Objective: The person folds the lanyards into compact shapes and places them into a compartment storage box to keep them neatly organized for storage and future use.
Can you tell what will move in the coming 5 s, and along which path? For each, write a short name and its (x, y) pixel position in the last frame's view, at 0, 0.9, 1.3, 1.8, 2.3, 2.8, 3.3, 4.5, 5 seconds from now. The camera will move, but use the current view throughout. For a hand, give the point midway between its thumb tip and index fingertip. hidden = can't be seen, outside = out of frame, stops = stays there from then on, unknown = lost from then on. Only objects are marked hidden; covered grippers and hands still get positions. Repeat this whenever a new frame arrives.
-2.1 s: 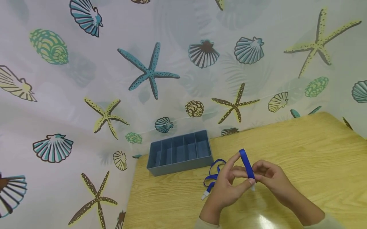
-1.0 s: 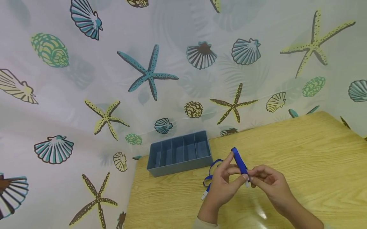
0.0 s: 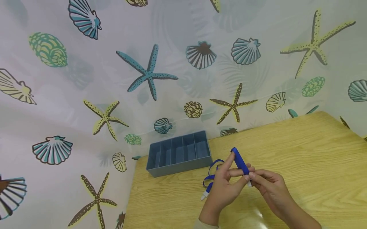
blue lanyard with white clip: (242, 165) (242, 170) (240, 174) (239, 174) (240, 171) (240, 172) (238, 171) (239, 172) (239, 174)
right hand: (248, 172) (246, 177) (244, 180) (243, 181) (244, 178) (242, 176) (241, 173) (243, 177) (242, 179)

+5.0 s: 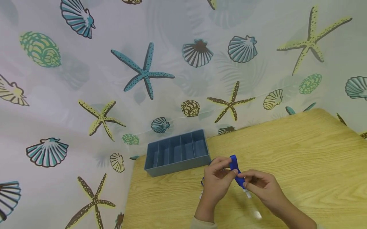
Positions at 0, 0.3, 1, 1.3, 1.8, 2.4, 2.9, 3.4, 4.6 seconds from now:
blue lanyard with white clip: (237, 173) (238, 174) (241, 174) (244, 172) (245, 170) (245, 171) (246, 171) (245, 172) (242, 172)
left hand: (235, 163) (234, 163) (242, 168) (243, 170) (244, 170) (244, 172) (242, 170) stops
right hand: (239, 178) (239, 178) (239, 175) (241, 171) (243, 168) (244, 169) (246, 168) (247, 167) (246, 171)

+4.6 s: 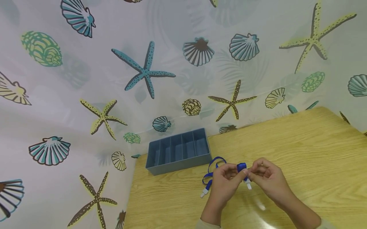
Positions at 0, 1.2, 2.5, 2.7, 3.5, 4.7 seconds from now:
blue lanyard with white clip: (243, 171) (236, 168) (235, 166) (235, 166) (236, 170) (237, 169)
left hand: (243, 167) (235, 162) stops
right hand: (247, 170) (240, 175) (239, 173) stops

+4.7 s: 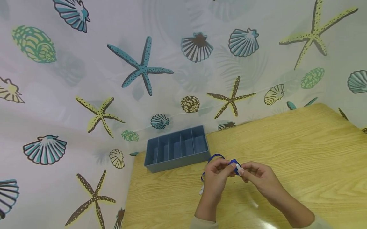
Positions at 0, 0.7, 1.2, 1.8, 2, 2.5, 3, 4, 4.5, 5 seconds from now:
left hand: (234, 162) (232, 162) (230, 160) (207, 157) (202, 158) (204, 160) (199, 159) (176, 155) (169, 153) (164, 152)

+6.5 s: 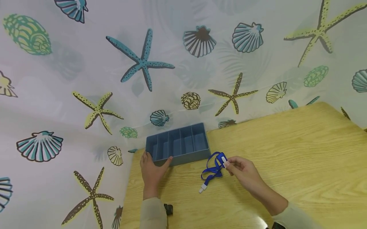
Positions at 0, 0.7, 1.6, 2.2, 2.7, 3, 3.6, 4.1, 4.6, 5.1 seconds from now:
blue lanyard with white clip: (222, 160) (214, 147) (202, 139) (199, 144) stops
right hand: (224, 161) (215, 148) (204, 143) (202, 143) (202, 140) (204, 141) (205, 157) (206, 172) (205, 180) (205, 177)

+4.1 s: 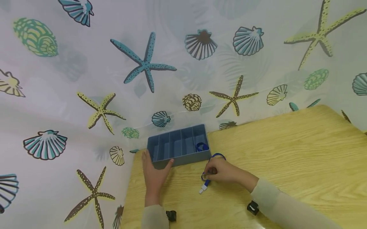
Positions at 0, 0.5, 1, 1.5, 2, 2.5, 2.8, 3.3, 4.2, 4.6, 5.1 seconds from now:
blue lanyard with white clip: (211, 173) (212, 173) (211, 173) (212, 173) (214, 170) (215, 171) (222, 174) (221, 175) (223, 173) (225, 168) (228, 162)
left hand: (162, 152) (175, 156) (187, 163) (203, 170) (209, 168) (213, 165) (215, 166) (216, 164) (211, 166) (210, 165) (208, 165)
right hand: (206, 173) (206, 181) (206, 178) (207, 173) (208, 162) (212, 160) (214, 163) (214, 163) (216, 162) (221, 159) (228, 155)

